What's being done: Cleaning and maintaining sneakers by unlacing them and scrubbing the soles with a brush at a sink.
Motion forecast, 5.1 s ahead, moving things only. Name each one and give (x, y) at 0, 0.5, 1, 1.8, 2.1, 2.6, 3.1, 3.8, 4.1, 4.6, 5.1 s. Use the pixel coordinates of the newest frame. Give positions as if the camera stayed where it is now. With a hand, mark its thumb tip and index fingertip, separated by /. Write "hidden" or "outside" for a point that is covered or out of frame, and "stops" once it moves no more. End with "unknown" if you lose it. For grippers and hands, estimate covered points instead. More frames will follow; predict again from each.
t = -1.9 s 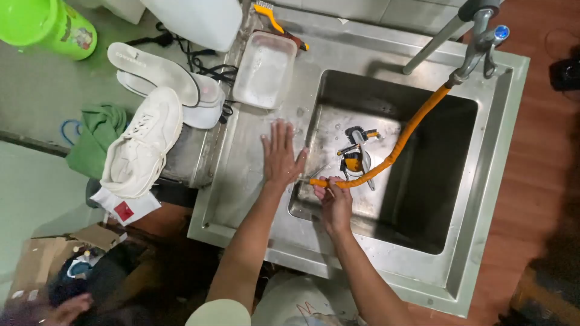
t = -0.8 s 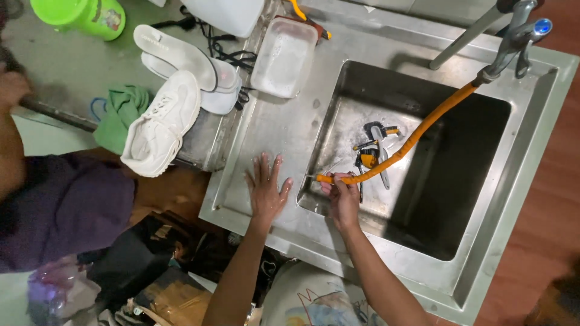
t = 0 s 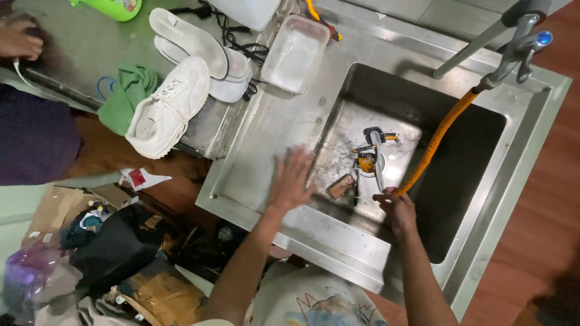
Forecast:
orange faucet hose: (435, 142) (432, 145) (417, 151) (408, 141) (405, 140) (413, 139) (417, 163) (408, 162) (405, 161) (407, 174) (393, 164)
small wooden block brush: (341, 187) (341, 187) (341, 187) (346, 188) (339, 187) (351, 175) (342, 182) stops
left hand: (315, 184)/(313, 152) (333, 134)/(320, 101) (293, 131)/(278, 106) (354, 199)/(354, 199) (336, 182)/(332, 178) (367, 179)/(363, 153) (390, 181)/(386, 186) (382, 168)/(387, 172) (380, 164)/(381, 170) (384, 178)/(382, 186) (355, 183)/(356, 184)
right hand: (386, 193)/(386, 189) (406, 191)/(404, 188) (400, 188)/(393, 182) (364, 182)/(366, 179) (372, 171)/(368, 168) (374, 166)/(373, 177) (388, 153)/(391, 162) (386, 152)/(376, 150) (382, 147)/(379, 149) (369, 138)/(374, 150) (362, 162)/(370, 164)

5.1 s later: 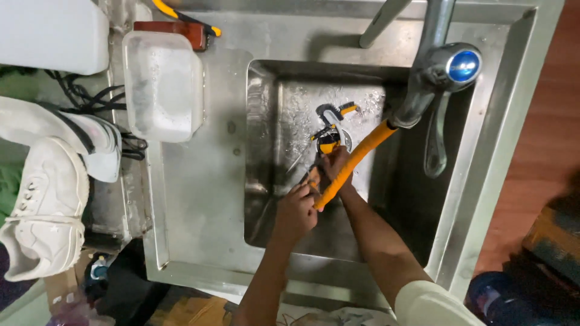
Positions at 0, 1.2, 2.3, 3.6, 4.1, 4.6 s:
orange faucet hose: (349, 168) (339, 167) (331, 171) (329, 175) (328, 182) (324, 187)
white-handled brush with dark bristles: (337, 129) (336, 129) (345, 150) (342, 159) (345, 160) (341, 163)
yellow and black scrub brush: (328, 143) (297, 137) stops
left hand: (310, 204)/(311, 206) (300, 193)/(301, 195) (297, 188)/(293, 179) (289, 182)/(290, 185) (289, 186)/(289, 185) (309, 189)/(306, 193)
right hand: (324, 152)/(335, 149) (332, 148)/(331, 141) (360, 166)/(359, 154) (361, 171)/(359, 160) (360, 172)/(358, 161) (357, 177)/(357, 167)

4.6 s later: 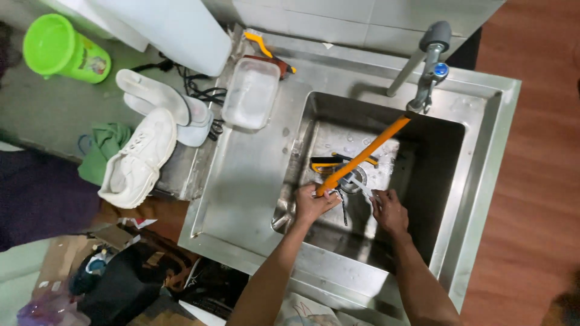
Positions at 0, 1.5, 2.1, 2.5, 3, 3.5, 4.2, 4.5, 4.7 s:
orange faucet hose: (360, 158) (362, 145) (378, 131) stops
white-handled brush with dark bristles: (360, 186) (391, 190) (382, 201) stops
white sneaker: (139, 158) (139, 158) (139, 158) (139, 158) (140, 163) (243, 202) (247, 216) stops
white shoelace: (137, 148) (137, 148) (137, 148) (137, 148) (137, 148) (137, 148) (249, 216) (255, 208) (254, 203)
left hand: (334, 193)/(331, 195) (328, 187)/(329, 166) (266, 215)/(266, 207) (158, 202)/(142, 190) (149, 198)/(127, 181) (239, 245)/(233, 231) (240, 224)/(246, 216) (241, 213)/(241, 212) (222, 205)/(231, 207)
right hand: (372, 199)/(372, 193) (391, 201)/(391, 201) (379, 213)/(381, 219) (337, 216)/(337, 199) (325, 197)/(333, 191) (259, 213)/(273, 201) (269, 227)/(270, 224) (267, 211)/(269, 205) (274, 205)/(279, 193)

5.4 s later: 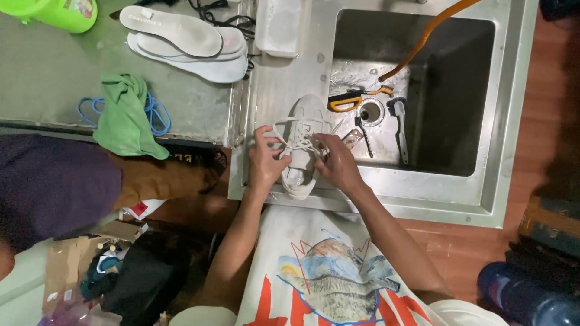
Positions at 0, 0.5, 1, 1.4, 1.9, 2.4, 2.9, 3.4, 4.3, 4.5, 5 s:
white sneaker: (304, 145) (304, 145) (304, 147) (304, 146) (305, 149) (305, 148) (304, 147) (304, 147) (309, 151) (308, 151) (319, 150)
white shoelace: (300, 139) (300, 132) (309, 140) (303, 136) (306, 145) (316, 144) (312, 148) (335, 150) (311, 143) (307, 143) (302, 145)
left hand: (285, 158)/(270, 129) (293, 157)/(286, 146) (290, 157)/(289, 142) (291, 158)/(297, 143) (289, 155)/(294, 139) (287, 157)/(297, 138) (285, 155)/(295, 135) (298, 156)/(304, 149) (310, 165)/(310, 153) (306, 155)/(305, 153) (270, 163)/(271, 140)
right hand: (318, 161)/(314, 135) (302, 154)/(306, 146) (331, 151)/(331, 147) (300, 153)/(301, 149) (317, 161)/(316, 159) (345, 158)/(341, 143) (323, 167)/(326, 165) (382, 162)/(383, 157) (320, 159)/(323, 145) (320, 159)/(324, 147) (333, 157)/(334, 150)

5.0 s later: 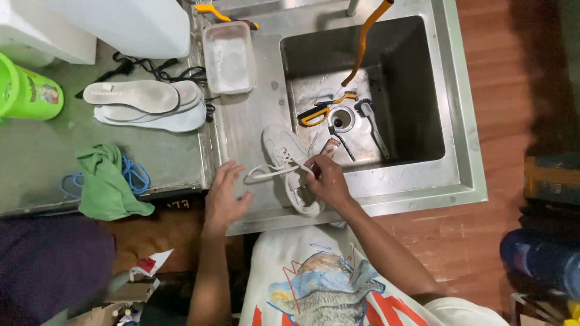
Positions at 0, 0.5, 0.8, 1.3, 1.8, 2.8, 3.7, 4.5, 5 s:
white sneaker: (292, 169) (290, 168) (294, 169) (305, 165) (296, 166) (280, 171) (273, 174) stops
white shoelace: (275, 168) (288, 160) (269, 171) (297, 156) (294, 158) (278, 163) (277, 170) (285, 172) (301, 171)
left hand: (249, 193)/(245, 172) (294, 167)/(291, 169) (229, 183)/(229, 175) (303, 181)/(288, 162) (280, 168)/(279, 159) (267, 174)/(273, 163) (260, 180)/(265, 164) (262, 181)/(265, 163) (258, 181)/(260, 163)
right hand: (307, 172)/(307, 166) (308, 175)/(307, 167) (314, 173)/(313, 165) (314, 169)/(320, 161) (320, 170)/(321, 165) (294, 185)/(285, 172) (305, 169)/(306, 175) (317, 186)/(318, 188) (350, 165)/(352, 171)

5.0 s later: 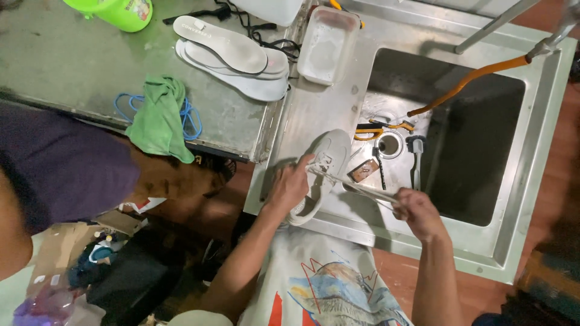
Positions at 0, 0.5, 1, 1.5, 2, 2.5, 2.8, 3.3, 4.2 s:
white sneaker: (319, 176) (313, 175) (313, 176) (323, 180) (320, 180) (329, 179) (328, 177) (329, 179) (337, 179)
white shoelace: (349, 183) (359, 186) (318, 163) (319, 167) (322, 166) (311, 158) (329, 167) (331, 167) (342, 169)
left hand: (303, 175)/(313, 159) (294, 172)/(308, 155) (315, 175)/(316, 175) (302, 167)/(303, 154) (325, 174)/(321, 172) (277, 146)/(277, 145) (320, 179)/(320, 160) (322, 166)/(319, 167) (339, 185)/(343, 158)
right hand: (401, 198)/(400, 204) (440, 208)/(438, 215) (310, 199)/(327, 186) (343, 188)/(370, 168) (335, 183)/(340, 179) (348, 182)/(352, 187) (341, 186)/(345, 188) (344, 187)/(349, 189) (347, 184)/(353, 173)

